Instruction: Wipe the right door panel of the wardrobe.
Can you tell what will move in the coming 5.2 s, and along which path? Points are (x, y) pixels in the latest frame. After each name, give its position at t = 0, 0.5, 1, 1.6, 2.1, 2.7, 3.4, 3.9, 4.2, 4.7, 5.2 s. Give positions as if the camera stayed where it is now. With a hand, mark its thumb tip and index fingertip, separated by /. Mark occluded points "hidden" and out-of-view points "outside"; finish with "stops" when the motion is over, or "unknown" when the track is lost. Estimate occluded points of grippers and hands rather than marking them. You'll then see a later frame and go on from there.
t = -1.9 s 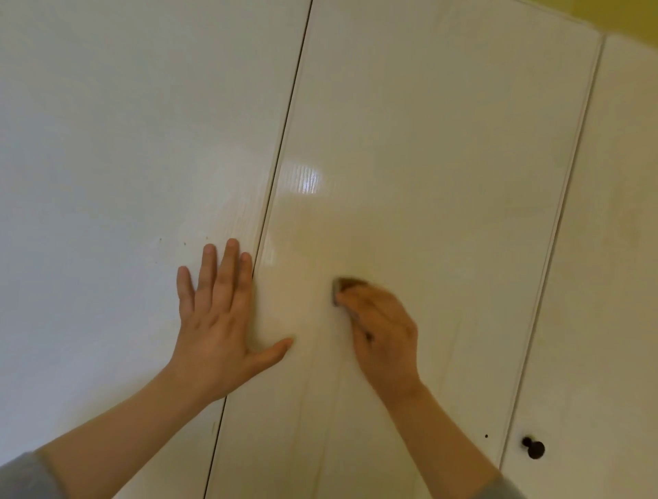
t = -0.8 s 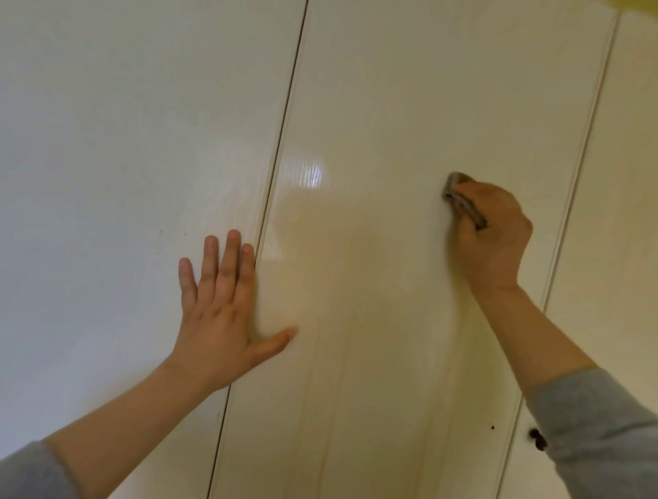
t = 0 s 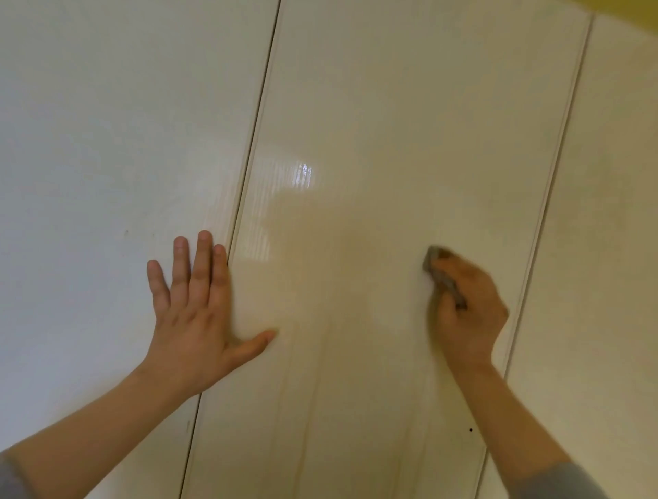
small gray cleaning cloth: (439, 270) (484, 239) (526, 256) (509, 277) (303, 264) (465, 315) (268, 265) (239, 351) (279, 275) (317, 286) (282, 398)
left hand: (274, 327)/(217, 250) (275, 328)/(217, 249) (281, 323)/(218, 250) (281, 325)/(221, 252) (220, 349)/(194, 272) (227, 352)/(198, 279) (153, 377)/(139, 304) (149, 372)/(140, 304) (190, 380)/(172, 314) (214, 376)/(174, 312) (228, 380)/(182, 313)
right hand: (453, 286)/(438, 264) (490, 253)/(483, 232) (529, 270)/(522, 245) (511, 282)/(506, 265) (304, 268)/(308, 251) (461, 312)/(466, 300) (275, 272)/(268, 254) (246, 354)/(236, 344) (295, 280)/(282, 269) (335, 291)/(320, 280) (300, 402)/(280, 398)

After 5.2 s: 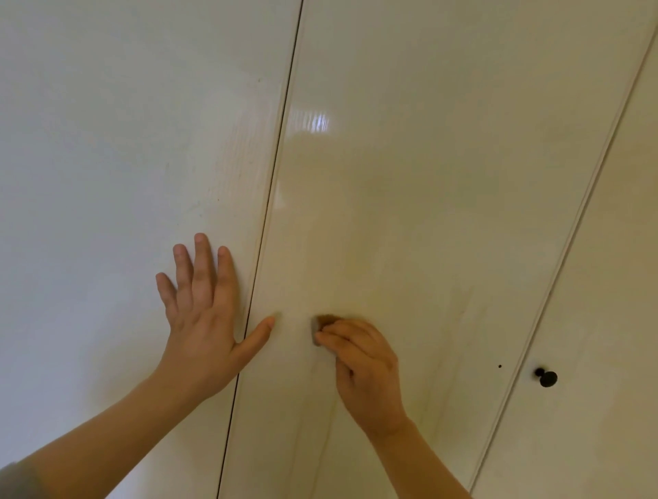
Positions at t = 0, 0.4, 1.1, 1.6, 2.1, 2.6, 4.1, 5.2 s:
small gray cleaning cloth: (323, 330) (378, 249) (396, 281) (459, 232) (462, 300) (442, 342) (478, 360) (277, 343)
left hand: (275, 311)/(225, 250) (303, 327)/(257, 264) (309, 327)/(253, 265) (312, 329)/(254, 265) (315, 329)/(251, 269) (319, 327)/(251, 266) (311, 331)/(255, 268) (201, 374)/(186, 312)
right hand: (341, 334)/(321, 331) (400, 262)/(381, 246) (417, 293)/(397, 278) (477, 250)/(465, 224) (475, 310)/(458, 289) (459, 354)/(438, 337) (482, 371)/(469, 353) (294, 351)/(272, 346)

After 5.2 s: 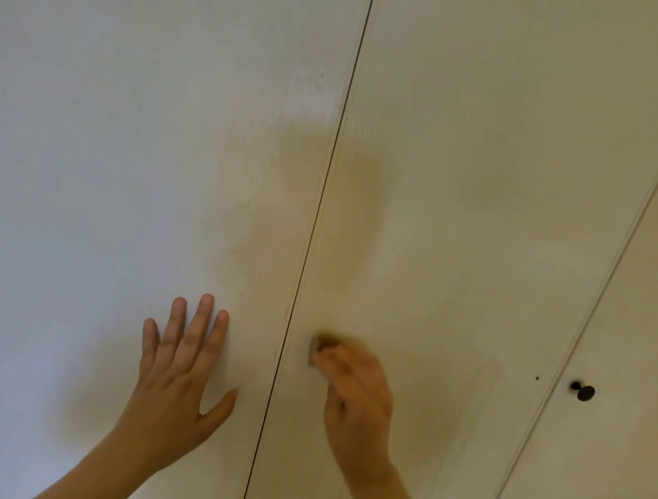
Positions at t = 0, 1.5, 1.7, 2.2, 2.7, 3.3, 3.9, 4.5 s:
small gray cleaning cloth: (322, 349) (430, 340) (402, 421) (447, 373) (496, 361) (507, 382) (526, 408) (470, 470)
left hand: (242, 378)/(224, 312) (335, 430)/(276, 347) (340, 430)/(280, 347) (342, 431)/(282, 347) (342, 430)/(281, 346) (354, 423)/(279, 348) (359, 422)/(281, 348) (332, 449)/(276, 361)
right hand: (341, 359)/(316, 351) (447, 352)/(430, 340) (416, 426)/(392, 424) (457, 383)/(442, 371) (503, 370)/(494, 355) (516, 391)/(502, 374) (527, 422)/(521, 401) (463, 476)/(459, 460)

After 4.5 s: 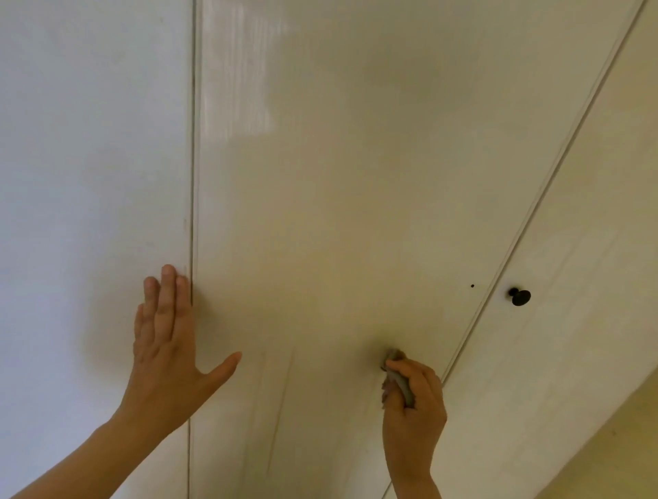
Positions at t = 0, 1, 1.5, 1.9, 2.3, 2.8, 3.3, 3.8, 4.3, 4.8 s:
small gray cleaning cloth: (397, 372) (196, 375) (244, 324) (267, 342) (268, 405) (313, 354) (377, 330) (402, 354) (405, 394) (397, 431)
left hand: (244, 357)/(187, 278) (131, 401)/(115, 318) (138, 391)/(114, 320) (177, 414)/(160, 340) (198, 421)/(171, 341) (218, 406)/(170, 339) (227, 403)/(171, 339) (231, 404)/(173, 341) stops
right hand: (391, 379)/(385, 364) (196, 376)/(192, 381) (256, 330)/(241, 329) (280, 352)/(263, 344) (275, 415)/(259, 414) (326, 361)/(308, 359) (385, 336)/(374, 326) (402, 357)/(395, 343) (404, 400)/(398, 384) (397, 438)/(392, 415)

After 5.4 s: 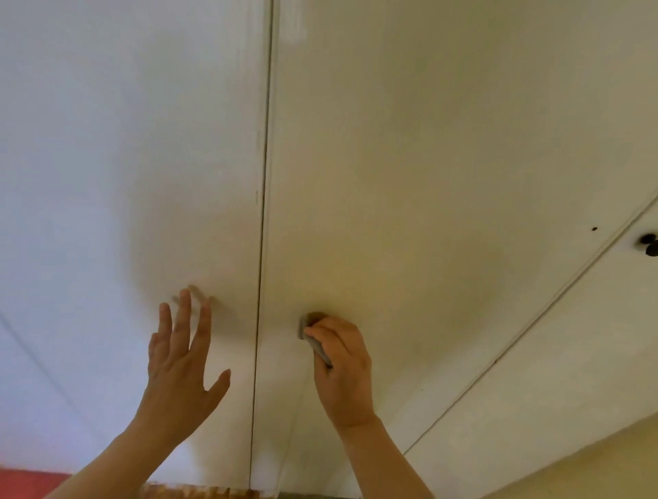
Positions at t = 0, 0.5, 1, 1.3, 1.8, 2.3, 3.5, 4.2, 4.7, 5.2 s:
small gray cleaning cloth: (311, 331) (262, 360) (292, 328) (297, 339) (312, 355) (337, 363) (430, 363) (471, 371) (428, 399) (328, 383)
left hand: (232, 373)/(205, 299) (194, 396)/(175, 319) (217, 401)/(201, 327) (228, 404)/(212, 329) (249, 407)/(236, 332) (261, 409)/(247, 333) (292, 407)/(272, 333) (298, 401)/(276, 332) (299, 397)/(276, 332) (258, 392)/(247, 340)
right hand: (313, 334)/(309, 326) (260, 369)/(254, 364) (296, 331)/(289, 331) (297, 351)/(291, 344) (313, 363)/(307, 359) (344, 371)/(333, 369) (433, 366)/(427, 360) (471, 373)/(468, 363) (423, 401)/(422, 391) (329, 385)/(326, 377)

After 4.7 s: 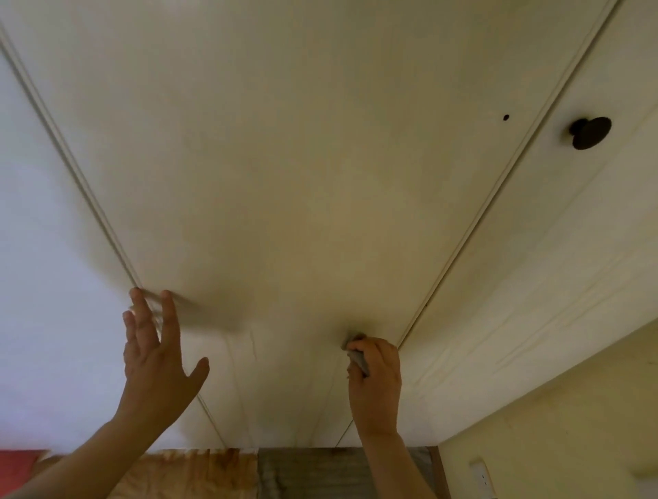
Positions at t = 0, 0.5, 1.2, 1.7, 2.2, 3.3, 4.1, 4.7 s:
small gray cleaning cloth: (356, 352) (226, 344) (185, 354) (171, 362) (195, 332) (269, 318) (294, 370) (316, 371)
left hand: (209, 361)/(164, 292) (160, 360)/(131, 304) (152, 343)/(137, 308) (145, 336)/(129, 309) (144, 337)/(128, 309) (149, 333)/(134, 302) stops
right hand: (352, 355)/(347, 344) (228, 346)/(223, 338) (190, 355)/(181, 348) (171, 365)/(170, 353) (215, 338)/(195, 333) (273, 322)/(263, 314) (300, 375)/(288, 364) (320, 378)/(311, 362)

